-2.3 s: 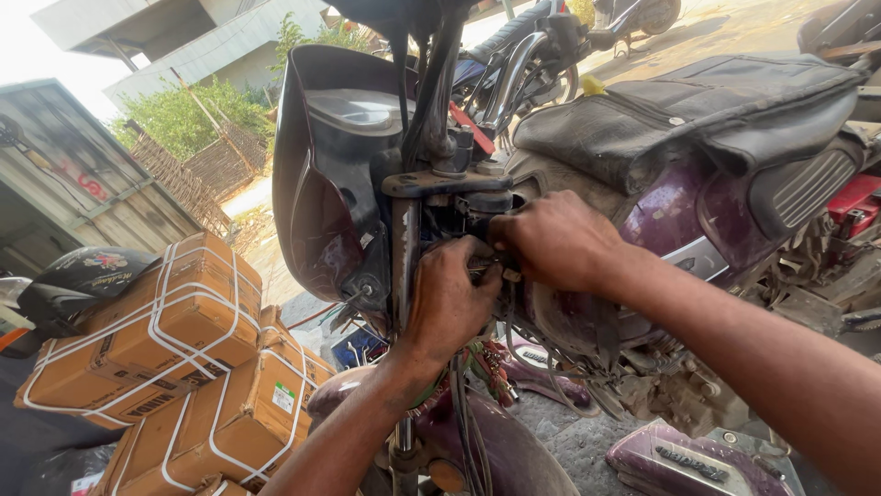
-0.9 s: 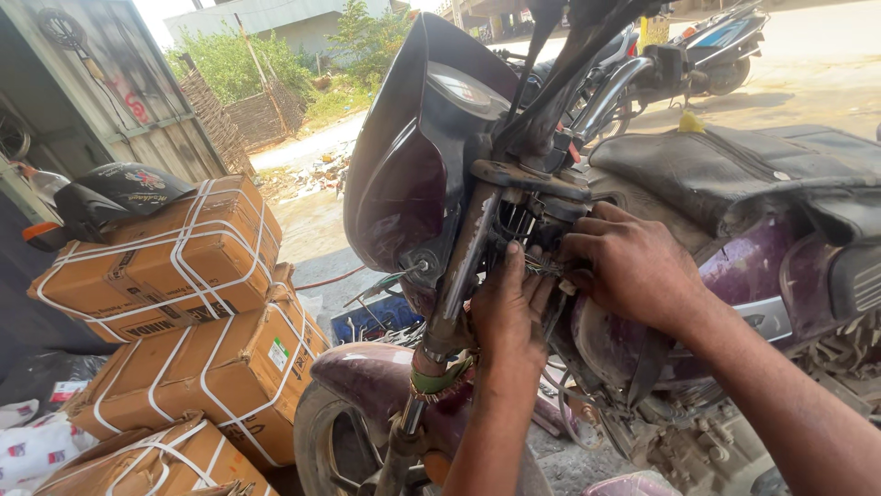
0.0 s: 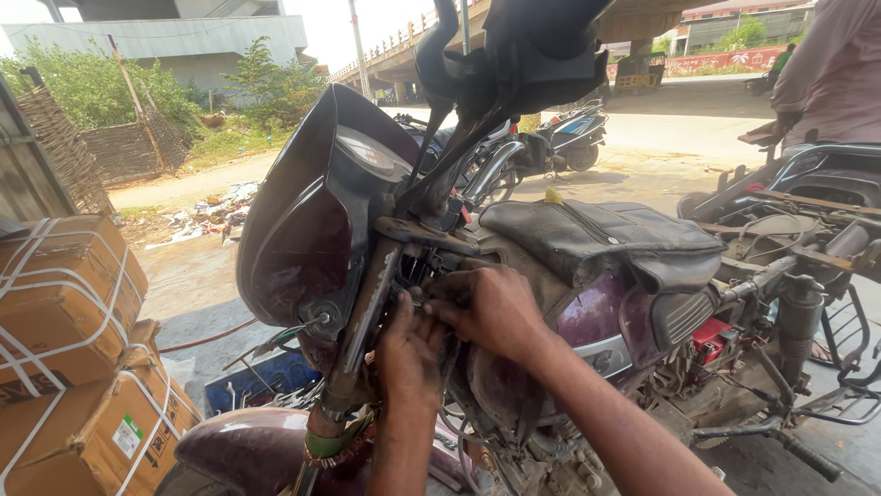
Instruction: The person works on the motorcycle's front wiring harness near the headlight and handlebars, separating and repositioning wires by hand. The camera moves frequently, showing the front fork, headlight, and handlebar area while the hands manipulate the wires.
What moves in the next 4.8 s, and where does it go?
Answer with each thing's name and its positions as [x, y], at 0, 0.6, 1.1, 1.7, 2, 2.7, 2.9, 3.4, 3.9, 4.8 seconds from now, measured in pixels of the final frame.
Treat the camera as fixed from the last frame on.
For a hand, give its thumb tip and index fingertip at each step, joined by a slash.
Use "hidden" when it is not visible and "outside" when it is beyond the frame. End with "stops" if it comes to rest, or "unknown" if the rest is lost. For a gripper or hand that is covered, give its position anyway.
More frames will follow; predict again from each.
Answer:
black wiring harness bundle: [421, 298] [429, 295] [426, 292] [424, 292] [419, 293] [428, 292] [426, 292] [426, 292] [436, 297] [444, 302]
left hand: [402, 296]/[419, 288] [422, 306]/[424, 290] [416, 302]/[426, 287] [420, 305]/[430, 291] [419, 307]/[426, 288] [429, 296]/[430, 290] [426, 294]/[426, 289] stops
right hand: [433, 310]/[433, 287] [443, 309]/[438, 290] [443, 310]/[449, 295] [444, 320]/[444, 300] [442, 323]/[437, 290] [449, 316]/[442, 299] [450, 330]/[441, 297] [446, 317]/[440, 296] [452, 317]/[452, 286] [459, 321]/[453, 290]

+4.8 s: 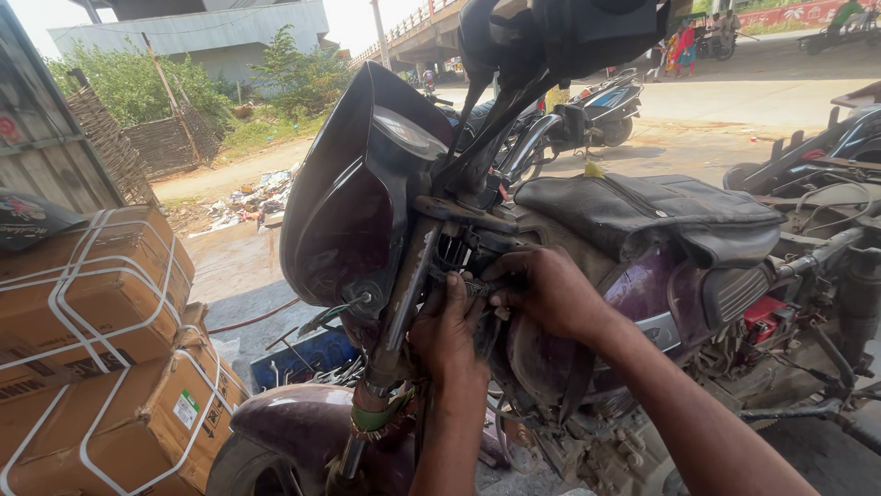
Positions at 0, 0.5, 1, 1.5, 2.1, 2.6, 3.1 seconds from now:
black wiring harness bundle: [476, 287] [471, 288] [464, 279] [464, 283] [458, 282] [472, 289] [492, 295]
left hand: [454, 277]/[460, 275] [454, 279]/[460, 277] [472, 290]/[462, 273] [480, 292]/[460, 269] [478, 281]/[466, 271] [463, 319]/[468, 273] [469, 288]/[464, 290]
right hand: [492, 305]/[486, 275] [499, 297]/[487, 277] [500, 294]/[495, 249] [498, 294]/[500, 257] [491, 303]/[484, 280] [483, 303]/[486, 283] [503, 309]/[502, 285]

